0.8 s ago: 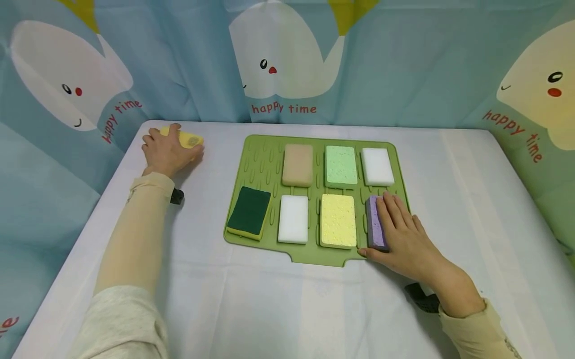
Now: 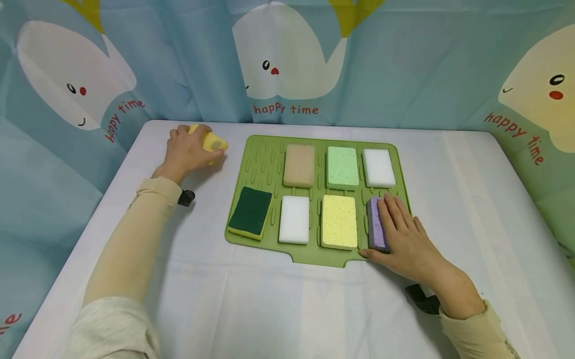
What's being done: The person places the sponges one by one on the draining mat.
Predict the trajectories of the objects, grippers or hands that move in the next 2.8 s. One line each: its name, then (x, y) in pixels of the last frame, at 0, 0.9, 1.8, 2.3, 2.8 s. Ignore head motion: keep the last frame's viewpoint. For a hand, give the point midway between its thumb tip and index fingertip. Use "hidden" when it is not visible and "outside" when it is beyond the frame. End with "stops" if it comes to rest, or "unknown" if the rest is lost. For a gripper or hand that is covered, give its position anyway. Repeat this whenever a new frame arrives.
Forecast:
yellow sponge with a grey spot: (208, 139) (235, 142) (260, 155) (265, 160) (265, 163)
left hand: (226, 141) (255, 149) (280, 162) (285, 163) (285, 163)

